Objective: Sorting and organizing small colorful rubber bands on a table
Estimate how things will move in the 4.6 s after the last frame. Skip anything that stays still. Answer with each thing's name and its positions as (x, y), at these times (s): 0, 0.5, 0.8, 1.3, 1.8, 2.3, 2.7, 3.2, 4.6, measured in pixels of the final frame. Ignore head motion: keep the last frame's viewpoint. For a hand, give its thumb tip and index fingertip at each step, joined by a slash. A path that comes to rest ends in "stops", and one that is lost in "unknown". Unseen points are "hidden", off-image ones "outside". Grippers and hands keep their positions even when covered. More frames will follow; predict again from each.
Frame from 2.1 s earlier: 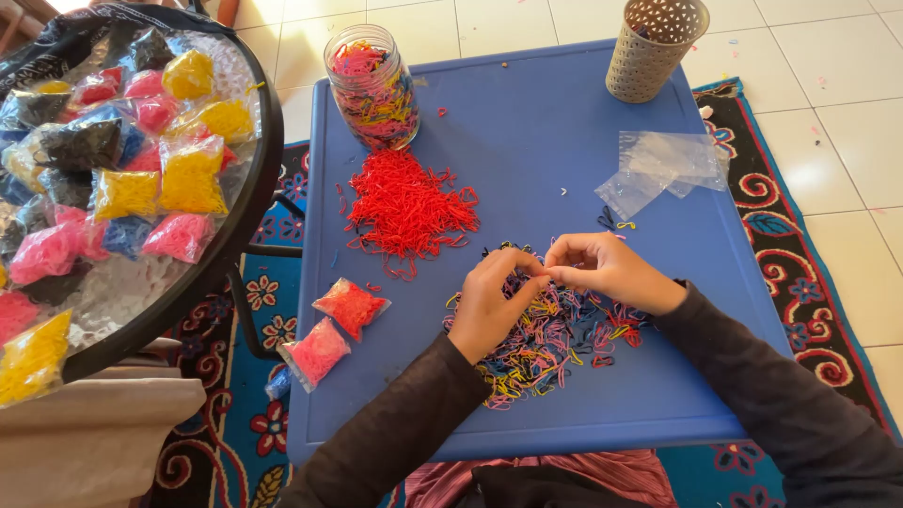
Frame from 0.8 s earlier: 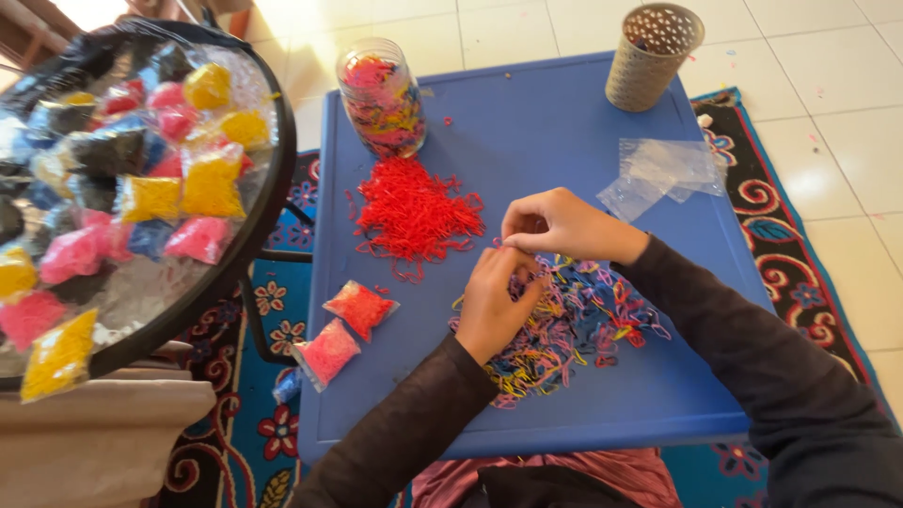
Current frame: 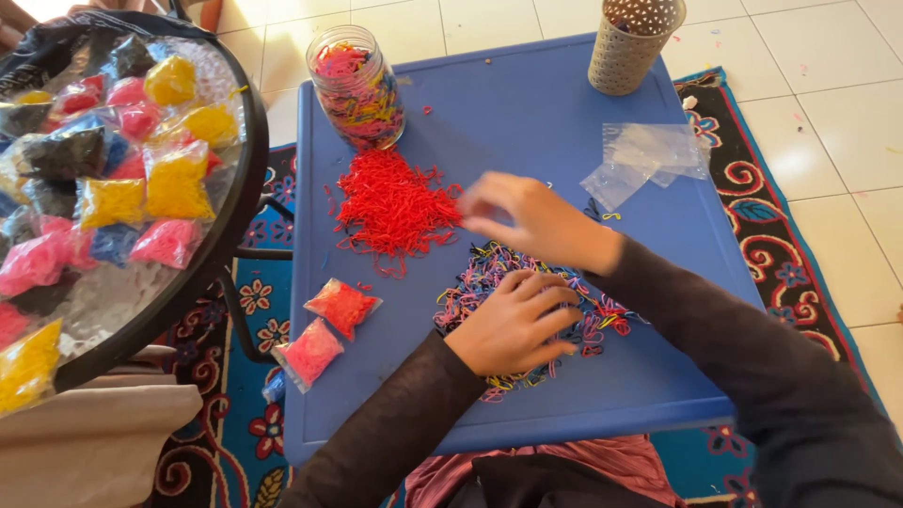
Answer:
pile of mixed-color rubber bands: (505, 282) (514, 285) (508, 280) (509, 278) (499, 277) (502, 277) (525, 340) (530, 332) (533, 334)
red rubber band: hidden hidden hidden (603, 286) (580, 294) (555, 264) (435, 214) hidden hidden
left hand: (581, 344)/(576, 318) (592, 371)/(606, 341) (577, 346)/(586, 320) (572, 332)/(584, 316) (570, 323)/(581, 308) (564, 316)/(566, 315) (559, 309)/(559, 293) (550, 306)/(556, 286) (559, 301)/(558, 301)
right hand: (466, 224)/(466, 217) (607, 277)/(611, 270) (601, 263)/(601, 262) (611, 287)/(613, 286) (582, 289)/(587, 291) (563, 263)/(562, 264) (436, 217)/(432, 207) (578, 285)/(580, 276) (574, 289)/(572, 283)

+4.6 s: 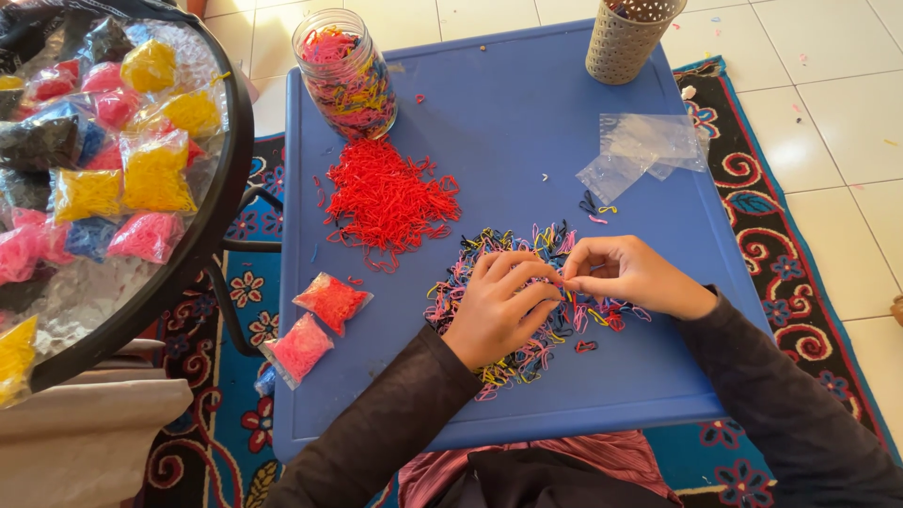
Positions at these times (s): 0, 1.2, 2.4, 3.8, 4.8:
pile of mixed-color rubber bands: (528, 332) (525, 326) (542, 315) (537, 320) (492, 277)
left hand: (554, 297)/(554, 298) (541, 280)/(544, 279) (541, 294)/(546, 290) (553, 295)/(548, 297) (567, 304)/(560, 301)
right hand: (569, 285)/(568, 279) (556, 289)/(547, 283) (482, 234)/(487, 229) (579, 286)/(571, 285) (584, 290)/(582, 287)

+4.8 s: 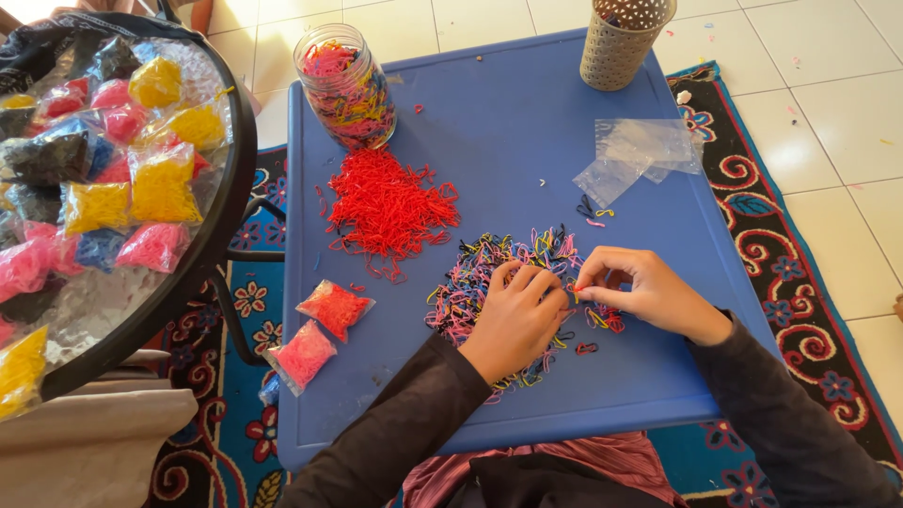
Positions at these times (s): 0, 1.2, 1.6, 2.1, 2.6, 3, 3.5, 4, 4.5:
small bunch of red rubber bands: hidden (610, 323) (610, 323) (613, 322) (620, 327) (632, 329) (626, 332) (627, 330) (625, 341)
left hand: (566, 308)/(559, 304) (577, 339)/(575, 336) (565, 333)/(565, 332) (573, 340)/(573, 341) (572, 339)/(575, 340) (578, 359)/(577, 348) (582, 339)/(575, 345) (579, 329)/(573, 341) (589, 346)/(583, 355)
right hand: (582, 293)/(580, 290) (441, 209)/(436, 193) (574, 273)/(586, 268) (622, 331)/(614, 317) (621, 329)/(622, 331) (634, 328)/(637, 332) (631, 343)/(639, 347) (631, 344)/(622, 331) (628, 348)/(626, 350)

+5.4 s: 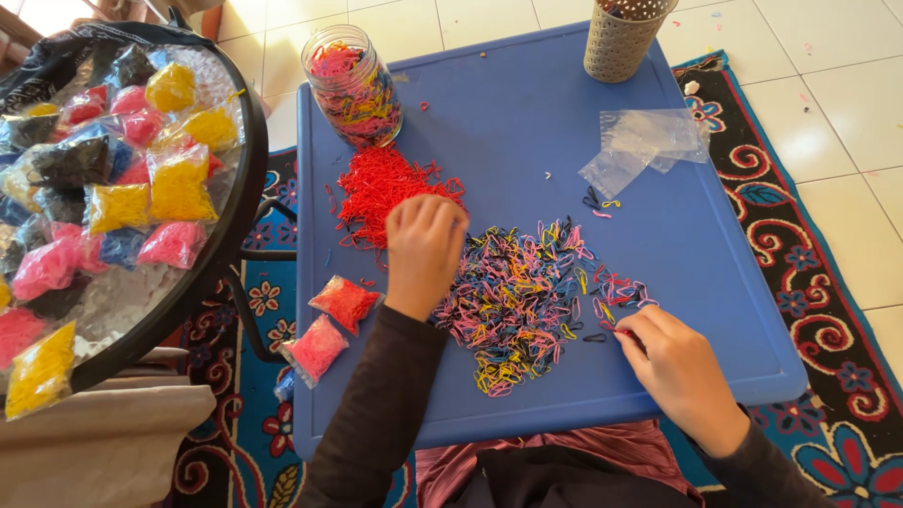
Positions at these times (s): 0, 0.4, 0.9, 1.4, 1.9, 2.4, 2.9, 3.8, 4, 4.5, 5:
pile of mixed-color rubber bands: (516, 299) (516, 299) (516, 299) (516, 291) (503, 275) (500, 273) (501, 275) (501, 276) (502, 277) (490, 275) (520, 300)
small bunch of red rubber bands: (619, 330) (606, 307) (450, 202) hidden hidden hidden hidden hidden hidden hidden hidden
left hand: (463, 219)/(460, 224) (427, 216)/(422, 218) (395, 203)/(387, 174) (565, 303)/(574, 295) (577, 323)/(593, 320) (582, 317)/(580, 309) (597, 331)/(601, 295) (592, 331)/(596, 285) (588, 332)/(602, 289) (579, 315)/(588, 282) (551, 281)/(565, 241)
right hand: (623, 335)/(622, 335) (606, 318)/(615, 320) (454, 208)/(453, 192) (623, 287)/(633, 288) (615, 307)/(616, 306) (612, 300)/(614, 299) (642, 276)/(626, 275) (627, 277)/(632, 274) (607, 258)/(613, 255) (472, 205)/(465, 189) (568, 253)/(559, 240)

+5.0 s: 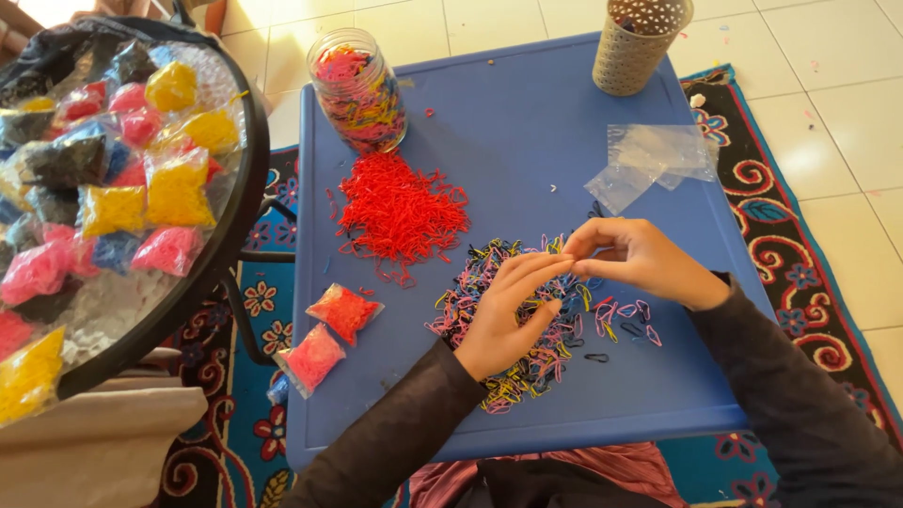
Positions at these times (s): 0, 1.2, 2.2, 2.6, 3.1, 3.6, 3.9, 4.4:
left hand: (557, 298)/(573, 259) (474, 242)/(485, 232) (498, 292)/(486, 255) (512, 290)/(499, 244) (488, 274)/(474, 234) (487, 270)/(475, 225) (488, 273)/(486, 235) (521, 294)/(521, 249)
right hand: (574, 269)/(565, 256) (609, 295)/(618, 297) (609, 241)/(595, 218) (587, 246)/(584, 217) (602, 241)/(605, 216) (602, 241)/(604, 213) (598, 251)/(593, 223) (571, 256)/(554, 224)

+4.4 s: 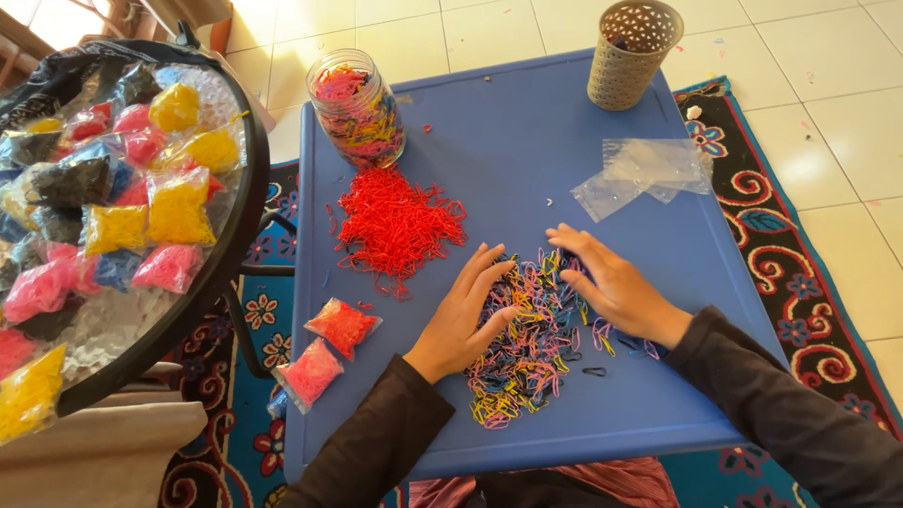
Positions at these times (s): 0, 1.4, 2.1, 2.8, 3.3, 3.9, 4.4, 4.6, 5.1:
tiny white scrap: (549, 202) (501, 129) (510, 109) (520, 88) stops
left hand: (515, 308)/(514, 263) (518, 279)/(526, 258) (511, 281)/(518, 261) (518, 280)/(527, 259) (529, 297)/(523, 258) (516, 298)/(522, 260) stops
right hand: (564, 270)/(547, 238) (523, 226)/(515, 192) (482, 88)/(505, 49) (574, 206)/(579, 179) (540, 262)/(539, 258) (530, 288)/(528, 286) (535, 282)/(531, 288) (537, 284)/(538, 301) (537, 276)/(533, 288)

